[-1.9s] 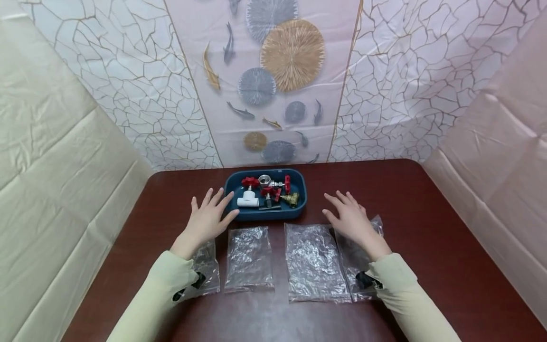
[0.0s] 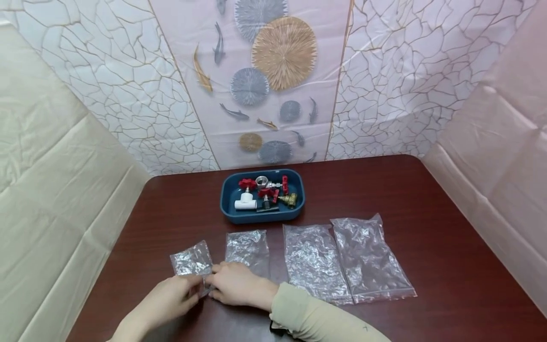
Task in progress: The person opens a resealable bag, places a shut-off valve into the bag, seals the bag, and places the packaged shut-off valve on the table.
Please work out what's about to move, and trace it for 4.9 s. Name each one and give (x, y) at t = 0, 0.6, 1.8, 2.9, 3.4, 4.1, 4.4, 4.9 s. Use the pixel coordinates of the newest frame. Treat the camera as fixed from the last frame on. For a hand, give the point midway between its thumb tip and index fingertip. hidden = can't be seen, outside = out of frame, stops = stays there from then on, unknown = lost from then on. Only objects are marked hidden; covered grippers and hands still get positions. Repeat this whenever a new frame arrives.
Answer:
small clear resealable bag: (193, 265) (203, 241) (234, 232) (230, 222) (232, 222) (239, 229) (242, 234) (245, 235)
left hand: (205, 292) (208, 235) (245, 213) (231, 202) (235, 206) (238, 211) (241, 215) (246, 218)
right hand: (215, 287) (218, 230) (247, 216) (245, 236) (247, 235) (284, 185) (290, 189) (289, 199)

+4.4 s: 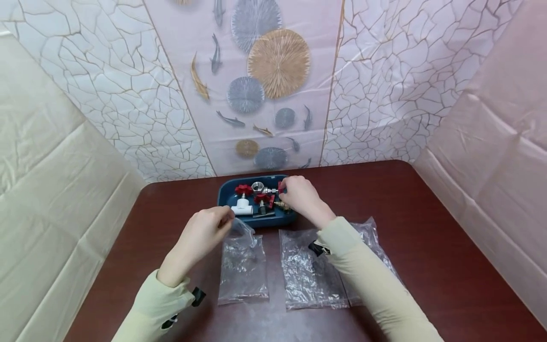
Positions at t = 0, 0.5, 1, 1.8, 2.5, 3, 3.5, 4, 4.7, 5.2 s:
small clear resealable bag: (239, 237) (242, 238) (245, 240) (244, 241) (246, 241) (246, 240) (246, 242) (248, 240) (247, 244) (248, 245)
brass shut-off valve with red handwheel: (280, 204) (276, 202) (276, 203) (275, 194) (280, 192) (268, 216) (263, 226) (263, 228) (257, 234) (259, 235)
left hand: (238, 219) (243, 221) (246, 223) (247, 224) (249, 222) (251, 220) (253, 217) (262, 215) (264, 211) (267, 215)
right hand: (286, 193) (285, 204) (283, 198) (282, 192) (284, 195) (274, 218) (269, 229) (266, 228) (260, 233) (260, 231)

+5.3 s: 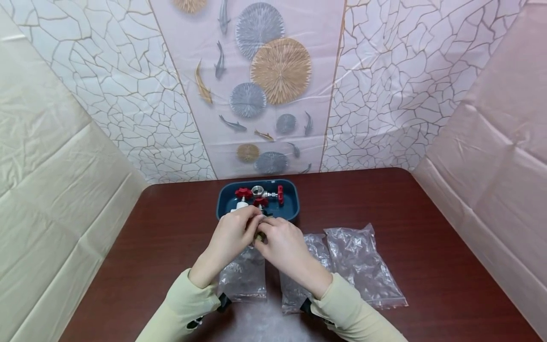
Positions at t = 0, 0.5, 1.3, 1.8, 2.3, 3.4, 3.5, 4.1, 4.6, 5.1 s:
small clear resealable bag: (249, 249) (251, 254) (252, 252) (254, 241) (258, 239) (275, 252) (277, 253) (273, 253) (269, 259) (269, 262)
brass shut-off valve with red handwheel: (260, 237) (260, 242) (257, 244) (254, 244) (256, 243) (283, 256) (284, 256) (278, 253) (269, 260) (268, 262)
left hand: (268, 217) (269, 222) (266, 219) (264, 216) (262, 217) (268, 238) (268, 242) (260, 242) (257, 244) (261, 248)
right hand: (261, 233) (263, 238) (262, 233) (265, 229) (278, 235) (287, 233) (289, 233) (291, 231) (291, 237) (292, 239)

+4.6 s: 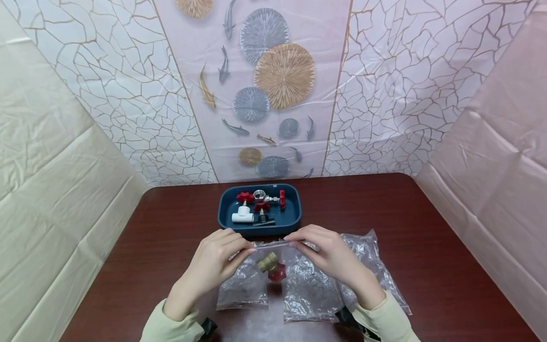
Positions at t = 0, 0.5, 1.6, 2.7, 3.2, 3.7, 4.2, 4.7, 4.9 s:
left hand: (260, 249) (263, 253) (268, 247) stops
right hand: (294, 242) (294, 244) (298, 245) (298, 248) (295, 248) (296, 249) (290, 247) (291, 253) (290, 255)

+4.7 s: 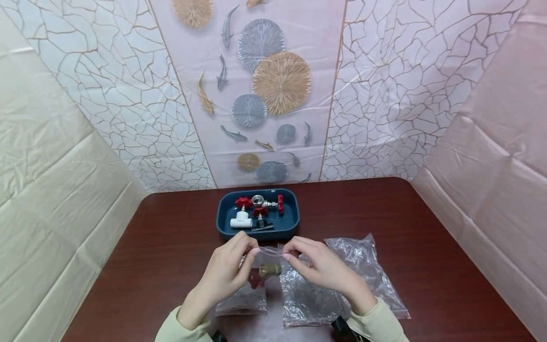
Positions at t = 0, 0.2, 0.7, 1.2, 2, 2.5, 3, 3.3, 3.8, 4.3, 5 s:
brass shut-off valve with red handwheel: (266, 273) (263, 272) (267, 273) (271, 278) (272, 279) (271, 280) (266, 277) (267, 278) (270, 280) (275, 281) (268, 272)
left hand: (265, 249) (265, 248) (265, 249) (275, 257) (276, 259) (275, 260) (272, 257) (273, 258) (272, 259) (274, 259) (270, 252)
right hand: (289, 256) (288, 258) (289, 257) (275, 261) (278, 261) (280, 263) (279, 261) (280, 261) (280, 262) (281, 259) (283, 254)

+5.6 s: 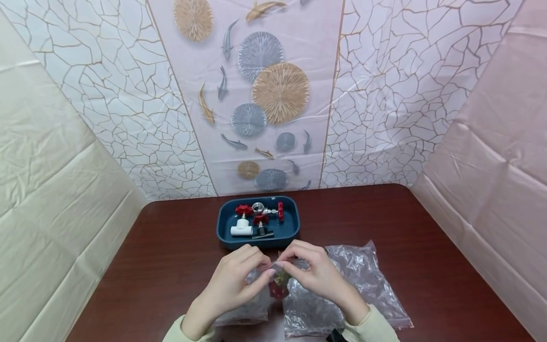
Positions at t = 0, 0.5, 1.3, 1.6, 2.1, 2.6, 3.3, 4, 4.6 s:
small clear resealable bag: (277, 281) (272, 284) (278, 282) (275, 287) (274, 278) (279, 283) (279, 290) (286, 281) (292, 278)
brass shut-off valve with red handwheel: (279, 284) (271, 287) (280, 284) (275, 288) (275, 281) (281, 286) (280, 294) (287, 282) (295, 278)
right hand: (283, 262) (286, 266) (283, 267) (282, 268) (284, 260) (280, 264) (283, 267) (296, 256) (305, 251)

